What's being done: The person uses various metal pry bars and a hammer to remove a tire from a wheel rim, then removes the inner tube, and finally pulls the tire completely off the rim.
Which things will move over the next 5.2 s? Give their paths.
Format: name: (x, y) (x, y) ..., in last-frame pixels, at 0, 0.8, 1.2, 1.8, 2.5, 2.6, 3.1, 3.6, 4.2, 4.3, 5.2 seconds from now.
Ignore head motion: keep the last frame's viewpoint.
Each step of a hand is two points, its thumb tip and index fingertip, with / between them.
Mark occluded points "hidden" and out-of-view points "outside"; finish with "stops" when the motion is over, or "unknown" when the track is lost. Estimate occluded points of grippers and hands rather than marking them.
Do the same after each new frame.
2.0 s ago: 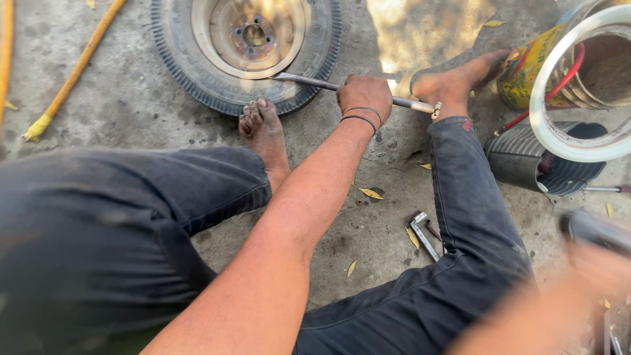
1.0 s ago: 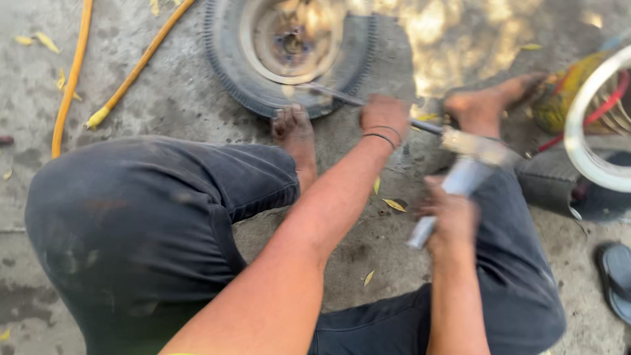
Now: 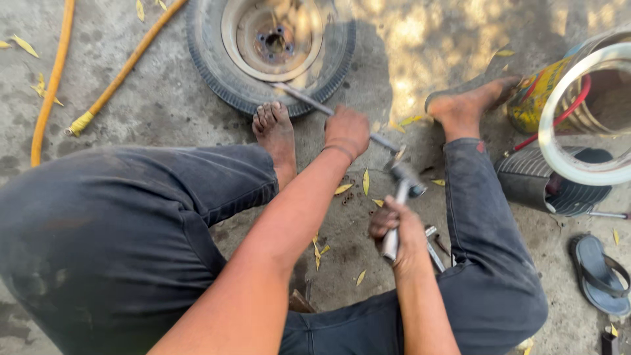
metal pry bar: (338, 118) (365, 103) (376, 89) (357, 99) (341, 104) (339, 109) (343, 109) (325, 106) (358, 96) (374, 80) (354, 106)
steel-handled hammer: (399, 205) (480, 210) (461, 199) (431, 180) (404, 187) (401, 191) (400, 194) (398, 196) (496, 230) (582, 259) (454, 183)
left hand: (362, 131)/(360, 129) (323, 105)/(287, 75) (419, 103)/(421, 87) (405, 119)/(402, 115) (388, 122)/(386, 123) (384, 131)/(383, 131) (389, 128)/(391, 129) (355, 120)/(363, 115) (331, 104)/(308, 62) (359, 87)/(357, 51) (376, 118)/(372, 117)
right hand: (385, 194)/(389, 206) (463, 207)/(467, 214) (462, 70)/(470, 75) (409, 185)/(417, 190) (388, 183)/(389, 192) (387, 195)/(389, 202) (457, 60)/(457, 69) (382, 208)/(385, 208) (493, 206)/(481, 219) (551, 167)/(534, 183) (438, 165)/(439, 176)

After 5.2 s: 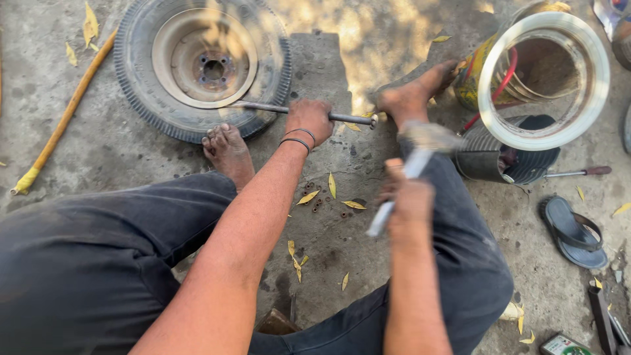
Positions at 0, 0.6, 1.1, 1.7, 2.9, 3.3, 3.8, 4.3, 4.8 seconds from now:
metal pry bar: (306, 112) (306, 119) (289, 124) (315, 97) (305, 120) (292, 124) (281, 124) (286, 130) (321, 97)
steel-handled hammer: (408, 173) (450, 197) (427, 206) outside (434, 187) (557, 215) (356, 198) (416, 205) (450, 197)
left hand: (329, 121)/(325, 121) (326, 129)/(323, 129) (267, 126)/(241, 87) (352, 109)/(342, 99) (334, 132)/(332, 131) (328, 140)/(327, 138) (321, 138)/(325, 139) (261, 130)/(221, 81) (363, 108)/(363, 86)
right hand: (389, 158)/(394, 168) (388, 142)/(393, 150) (408, 203)/(411, 206) (410, 63)/(418, 66) (390, 156)/(397, 167) (450, 118)/(455, 131) (344, 193)/(353, 200) (402, 199)/(404, 207) (401, 55)/(407, 65)

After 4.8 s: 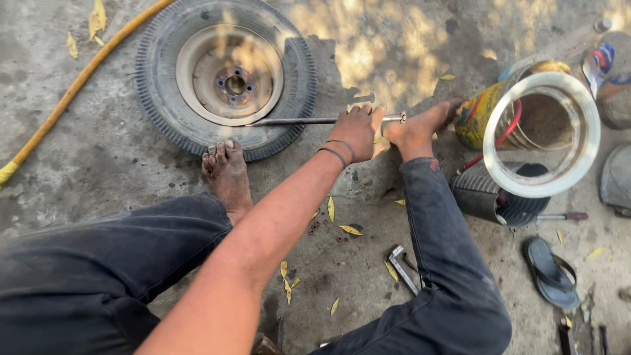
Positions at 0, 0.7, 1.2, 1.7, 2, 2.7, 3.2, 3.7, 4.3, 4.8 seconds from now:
metal pry bar: (326, 121) (304, 148) (307, 152) (298, 155) (321, 117) (304, 139) (306, 146) (285, 144) (326, 115) (321, 135)
steel-handled hammer: (446, 238) (503, 233) (396, 242) (421, 250) (448, 260) (371, 222) outside (389, 237) (476, 251) (531, 241)
left hand: (367, 138)/(369, 116) (351, 169)/(351, 167) (344, 179)/(345, 179) (270, 150)/(232, 104) (302, 126)/(266, 95) (349, 153)/(345, 152) (350, 165)/(348, 164) (301, 152)/(308, 133) (304, 115)/(288, 86) (353, 146)/(349, 145)
right hand: (411, 94)/(415, 104) (457, 199)/(456, 206) (365, 219)/(370, 224) (391, 250)/(398, 250) (429, 241)/(428, 248) (365, 208)/(370, 218) (588, 268)/(577, 270) (377, 240)/(382, 240) (449, 198)/(461, 200) (419, 149)/(433, 149)

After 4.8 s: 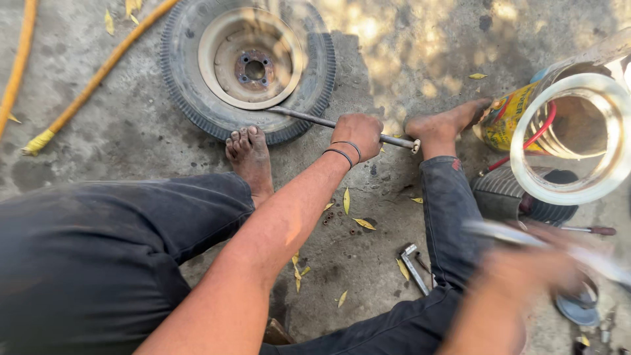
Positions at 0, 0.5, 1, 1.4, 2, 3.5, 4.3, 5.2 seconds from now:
metal pry bar: (343, 126) (323, 133) (307, 136) (316, 143) (344, 128) (305, 134) (345, 125) (321, 135)
steel-handled hammer: (557, 248) (603, 306) (358, 237) (415, 234) outside (405, 226) (613, 339) (622, 329)
left hand: (374, 140)/(370, 138) (363, 154)/(361, 151) (347, 160)/(347, 157) (289, 138)/(258, 89) (379, 144)/(368, 132) (313, 139)/(301, 99) (367, 131)/(363, 124) (351, 153)/(349, 151)
right hand: (444, 146)/(459, 146) (583, 245)/(585, 258) (349, 225)/(356, 230) (408, 218)/(412, 225) (436, 94)/(442, 100) (402, 215)/(401, 222) (431, 87)/(442, 94) outside/(615, 298)

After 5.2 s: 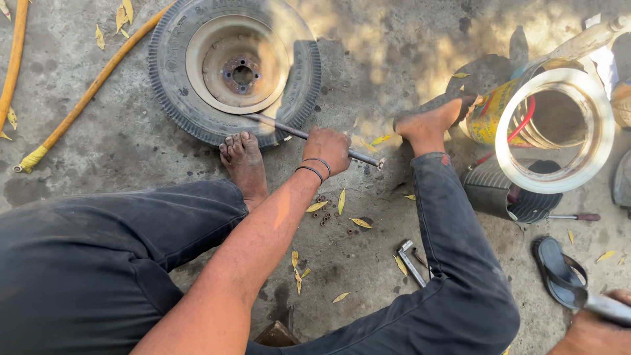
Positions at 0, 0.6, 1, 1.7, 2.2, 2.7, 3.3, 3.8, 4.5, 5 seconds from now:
metal pry bar: (314, 139) (300, 145) (321, 131) (315, 143) (312, 145) (293, 141) (339, 119) (328, 144) (312, 146) (291, 143)
steel-handled hammer: (606, 308) (425, 225) (461, 234) (387, 217) (609, 332) (375, 226) (439, 234) (573, 286) (621, 344) (384, 229)
left hand: (344, 156)/(342, 153) (274, 137)/(261, 93) (300, 138)/(261, 102) (353, 162)/(351, 160) (353, 167)/(350, 165) (324, 161)/(332, 149) (318, 122)/(298, 88) (363, 161)/(359, 157) (352, 169)/(350, 164) (323, 153)/(328, 144)
right hand: (625, 276)/(599, 278) (410, 217)/(414, 221) (447, 228)/(450, 234) (392, 201)/(397, 210) (621, 269)/(609, 284) (365, 216)/(370, 222) (431, 215)/(436, 223) (412, 122)/(420, 127) (608, 280)/(603, 288) (374, 225)/(379, 230)

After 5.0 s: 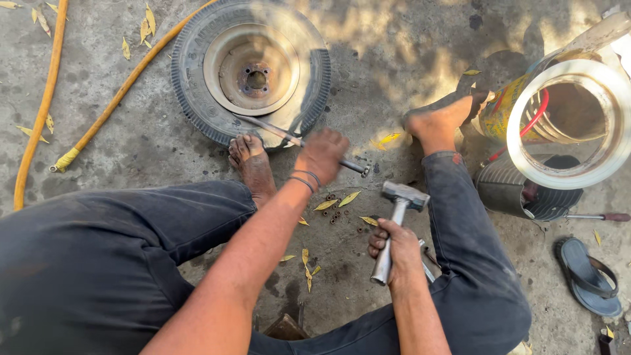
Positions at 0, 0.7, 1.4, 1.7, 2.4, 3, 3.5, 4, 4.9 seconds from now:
metal pry bar: (302, 143) (344, 108) (311, 124) (311, 124) (339, 129) (326, 138) (310, 140) (319, 149) (339, 137)
steel-handled hammer: (394, 227) (518, 258) hidden hidden (622, 288) (559, 244) (387, 217) (429, 224) (415, 204)
left hand: (333, 152)/(337, 143) (361, 139)/(362, 116) (289, 153)/(291, 140) (294, 151)/(294, 142) (369, 140)/(364, 131) (353, 157)/(351, 148) (339, 158)/(341, 149) (297, 144)/(264, 104) (370, 148)/(368, 147)
right hand: (384, 223)/(390, 228) (509, 208)/(520, 210) (304, 116)/(312, 118) (309, 131)/(317, 134) (597, 235)/(589, 242) (566, 229)/(561, 249) (373, 209)/(377, 214) (424, 212)/(426, 222) (404, 197)/(409, 199)

